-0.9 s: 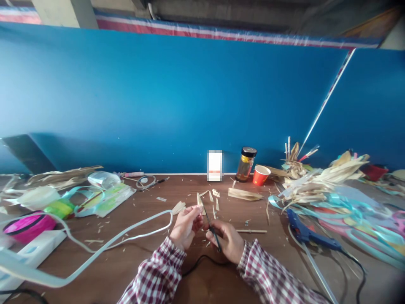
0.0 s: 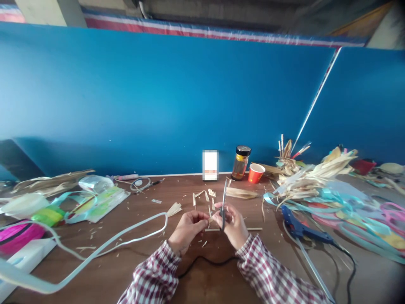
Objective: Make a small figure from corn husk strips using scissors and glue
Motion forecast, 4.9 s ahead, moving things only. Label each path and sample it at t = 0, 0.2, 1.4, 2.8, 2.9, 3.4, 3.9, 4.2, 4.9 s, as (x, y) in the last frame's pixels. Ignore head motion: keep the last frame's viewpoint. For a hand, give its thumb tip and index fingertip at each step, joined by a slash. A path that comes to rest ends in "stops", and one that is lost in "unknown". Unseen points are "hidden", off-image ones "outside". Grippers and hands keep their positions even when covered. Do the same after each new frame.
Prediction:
black-handled scissors: (223, 209) (221, 210) (218, 213) (207, 223) (207, 223) (206, 223) (207, 223) (208, 221) (220, 211)
short corn husk strip: (209, 220) (207, 215) (207, 213) (199, 210) (199, 210) (199, 211) (200, 211) (201, 211) (205, 218)
left hand: (211, 219)/(208, 218) (205, 211)/(201, 207) (208, 214)/(207, 217) (200, 208)/(199, 213) (200, 208)/(199, 213) (201, 209)/(198, 213) (201, 209)/(199, 213) (201, 209)/(199, 212) (210, 218)/(207, 221)
right hand: (213, 216)/(216, 207) (210, 220)/(214, 209) (207, 223)/(212, 211) (203, 230)/(201, 230) (203, 231)/(201, 230) (202, 231)/(201, 231) (202, 233)/(201, 231) (203, 229)/(204, 227) (209, 221)/(214, 208)

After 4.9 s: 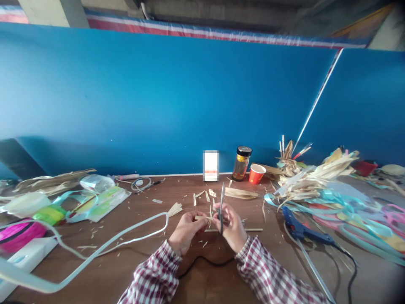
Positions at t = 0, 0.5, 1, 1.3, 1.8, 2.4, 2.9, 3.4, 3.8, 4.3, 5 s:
black-handled scissors: (221, 211) (220, 212) (212, 222) (209, 224) stops
short corn husk strip: (206, 219) (208, 211) (199, 204) stops
left hand: (211, 218)/(208, 222) (210, 215)/(208, 219) (203, 209)/(199, 211) (200, 208)/(198, 210) (200, 208)/(197, 209) stops
right hand: (210, 221)/(215, 208) (209, 222)/(214, 206) (206, 226)/(205, 225) (203, 230)/(203, 230) (204, 233)/(202, 231) stops

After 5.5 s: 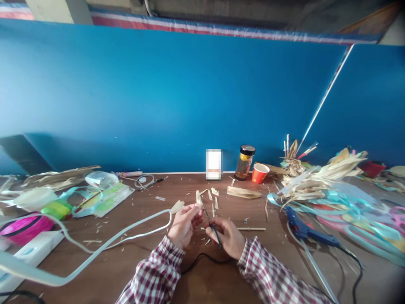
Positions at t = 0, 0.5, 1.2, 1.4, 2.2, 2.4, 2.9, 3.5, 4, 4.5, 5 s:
black-handled scissors: (211, 225) (211, 225) (211, 225) (211, 225) (211, 223) (217, 215) (231, 207) (221, 211) (223, 210) (220, 212) (213, 223)
short corn husk strip: (199, 200) (199, 201) (199, 201) (200, 201) (199, 201) (203, 204) (216, 215) (209, 214) (209, 210) (209, 213) (205, 210)
left hand: (201, 205)/(201, 206) (201, 205)/(201, 206) (201, 205)/(201, 206) (201, 206)/(201, 206) (201, 206)/(201, 206) (205, 208)/(204, 209) (215, 217)/(212, 222) (211, 210)/(208, 213) (201, 204)/(205, 210) (208, 209)/(207, 213) (206, 208)/(205, 215)
right hand: (205, 231)/(204, 230) (205, 231)/(204, 231) (205, 230)/(205, 231) (206, 230)/(204, 230) (205, 230)/(203, 227) (210, 221)/(211, 214) (219, 212)/(223, 204) (212, 221)/(215, 212) (212, 220)/(216, 210) (210, 221)/(213, 212) (207, 228)/(206, 229)

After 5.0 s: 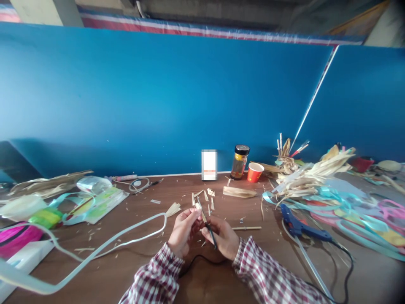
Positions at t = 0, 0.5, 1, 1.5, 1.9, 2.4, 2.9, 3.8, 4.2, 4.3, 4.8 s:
black-handled scissors: (208, 225) (206, 224) (207, 226) (207, 225) (207, 226) (207, 225) (208, 221) (212, 216) (236, 203) (237, 202) (229, 206)
left hand: (201, 209)/(200, 216) (200, 208)/(198, 212) (202, 210)/(199, 216) (203, 212)/(200, 217) (203, 213)/(200, 218) (202, 213)/(200, 217) (202, 211)/(199, 215) (208, 214)/(205, 225) (201, 208)/(201, 214) (205, 211)/(204, 214) (206, 213)/(206, 210)
right hand: (202, 230)/(201, 231) (204, 229)/(201, 231) (203, 231)/(200, 232) (203, 231)/(198, 231) (202, 231)/(199, 232) (203, 231)/(200, 233) (204, 227)/(203, 228) (204, 225)/(206, 214) (236, 213)/(235, 202) (237, 210)/(239, 202) (235, 208)/(236, 212)

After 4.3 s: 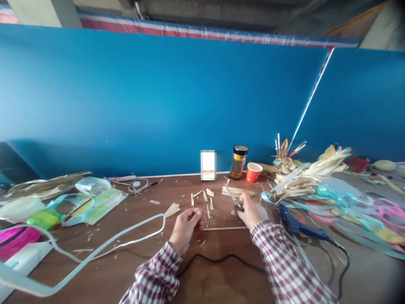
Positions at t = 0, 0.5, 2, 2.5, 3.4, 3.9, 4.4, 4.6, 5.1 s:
black-handled scissors: (236, 202) (227, 205) stops
short corn husk strip: (197, 216) (200, 213) (204, 211) (204, 218) (204, 217) (209, 216) (213, 216) (211, 211) (201, 214)
long thin husk stick: (229, 228) (229, 228) (241, 216) (247, 227) (247, 223) (245, 227) (256, 219) (252, 221) (246, 227)
left hand: (204, 211)/(203, 214) (205, 213)/(205, 210) (209, 216)/(209, 217) (211, 220)/(212, 227) (212, 220)/(212, 226) (212, 220)/(211, 228) (214, 221)/(215, 225) (212, 219)/(212, 219) (208, 217)/(208, 220)
right hand: (236, 209)/(238, 202) (234, 208)/(235, 212) (218, 212)/(211, 211) (212, 217)/(207, 210) (211, 214)/(209, 200) (209, 213)/(209, 217) (223, 200)/(222, 203) (223, 202)/(220, 199) (211, 215)/(207, 216)

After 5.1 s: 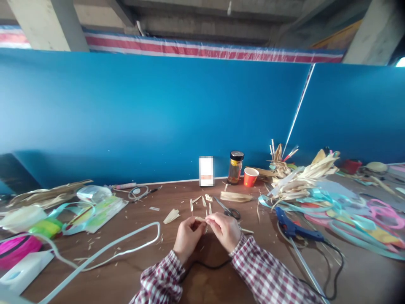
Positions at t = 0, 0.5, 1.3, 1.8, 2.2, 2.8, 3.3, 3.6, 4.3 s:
short corn husk strip: (200, 220) (198, 215) (204, 219) (202, 223) (204, 220) (199, 212) (203, 222) (203, 222) (199, 211)
long thin husk stick: (244, 231) (245, 231) (245, 231) (244, 233) (245, 232) (247, 225) (246, 232) (246, 233) (210, 211)
left hand: (207, 222)/(207, 225) (206, 219)/(205, 218) (209, 225)/(210, 226) (209, 223)/(208, 231) (209, 221)/(208, 229) (204, 218)/(206, 220) (210, 223)/(208, 235) (210, 224)/(209, 235) (204, 217)/(205, 221)
right hand: (210, 219)/(206, 221) (214, 214)/(210, 214) (211, 224)/(205, 213) (210, 222)/(201, 219) (211, 220)/(202, 216) (217, 211)/(216, 194) (209, 220)/(203, 218) (209, 221)/(204, 222) (217, 212)/(213, 197)

